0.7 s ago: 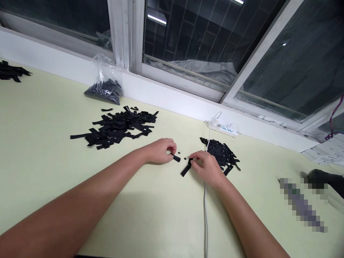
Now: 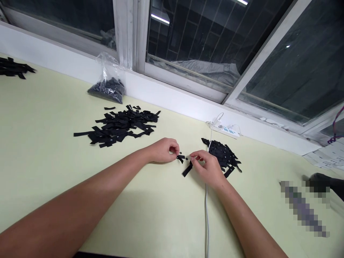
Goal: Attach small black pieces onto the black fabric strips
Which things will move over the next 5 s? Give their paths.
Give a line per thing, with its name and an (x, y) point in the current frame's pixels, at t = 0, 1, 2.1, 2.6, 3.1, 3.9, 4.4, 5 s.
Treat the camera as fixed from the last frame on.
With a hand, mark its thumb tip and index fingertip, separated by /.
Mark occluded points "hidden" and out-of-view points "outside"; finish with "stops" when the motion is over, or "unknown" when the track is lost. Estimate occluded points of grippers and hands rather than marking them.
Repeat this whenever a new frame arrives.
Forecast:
black fabric strip: (181, 158) (201, 149) (193, 152) (190, 153) (190, 151) (191, 152) (197, 150) (199, 150)
left hand: (174, 156)/(178, 157) (183, 142)/(182, 141) (189, 156)/(188, 159) (187, 155)/(190, 156) (184, 153)/(187, 155) (183, 143)/(184, 144) (185, 148)/(187, 149) (185, 156)/(186, 157)
right hand: (193, 159)/(190, 158) (204, 147)/(206, 152) (192, 154)/(193, 153) (191, 157)/(188, 154) (188, 159)/(184, 156) (193, 150)/(196, 152) (202, 146)/(204, 149) (203, 146)/(207, 149)

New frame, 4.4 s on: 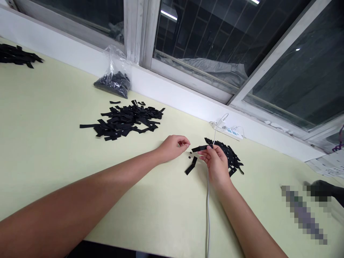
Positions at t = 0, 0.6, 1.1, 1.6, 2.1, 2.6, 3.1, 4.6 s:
left hand: (188, 146)/(190, 147) (188, 154)/(189, 155) (186, 150)/(190, 152) (194, 144)/(178, 145) (193, 147)/(188, 136) (196, 147)/(188, 137) (191, 144)/(178, 147) (195, 152)/(194, 153)

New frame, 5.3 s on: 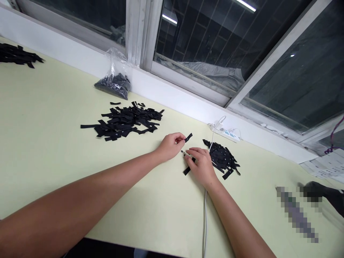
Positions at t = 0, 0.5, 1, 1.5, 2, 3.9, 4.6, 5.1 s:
black fabric strip: (188, 138) (189, 140) (189, 144) (191, 148) (191, 150) (196, 151) (196, 151) (195, 148)
smartphone: (297, 214) (297, 214) (297, 214) (297, 214) (297, 214) (297, 212) (293, 206) (294, 211)
left hand: (185, 141)/(186, 141) (186, 143)/(188, 143) (186, 145)/(190, 145) (187, 147)/(191, 150) (190, 150)/(194, 151) (194, 151)/(192, 152) stops
right hand: (188, 156)/(185, 153) (187, 157)/(183, 155) (195, 151)/(193, 150) (196, 151)/(195, 149) (194, 153)/(192, 151) (291, 215)/(305, 221) (289, 196)/(296, 193) (195, 149)/(193, 149)

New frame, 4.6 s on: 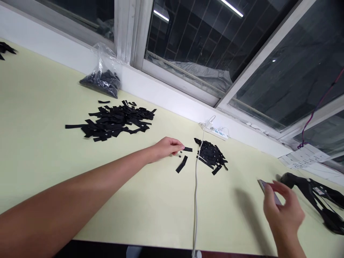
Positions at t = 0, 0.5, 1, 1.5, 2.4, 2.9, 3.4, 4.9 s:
right hand: (267, 186)/(272, 183) (186, 148)/(184, 147) (185, 149)/(185, 150) (185, 150)/(185, 149) (186, 150)/(183, 148) (187, 148)/(185, 148) stops

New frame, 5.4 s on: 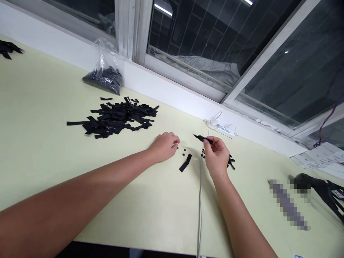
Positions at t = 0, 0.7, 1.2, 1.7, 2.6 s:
black fabric strip: (203, 139) (191, 143) (187, 152) (185, 150) (185, 149)
left hand: (178, 144)/(180, 145) (178, 147)/(176, 149) (180, 142)/(178, 141) (185, 148)/(183, 147) (189, 148)/(183, 146)
right hand: (205, 141)/(206, 139) (194, 145)/(194, 142) (191, 152)/(190, 150) (186, 152)/(184, 149) (187, 150)/(185, 149)

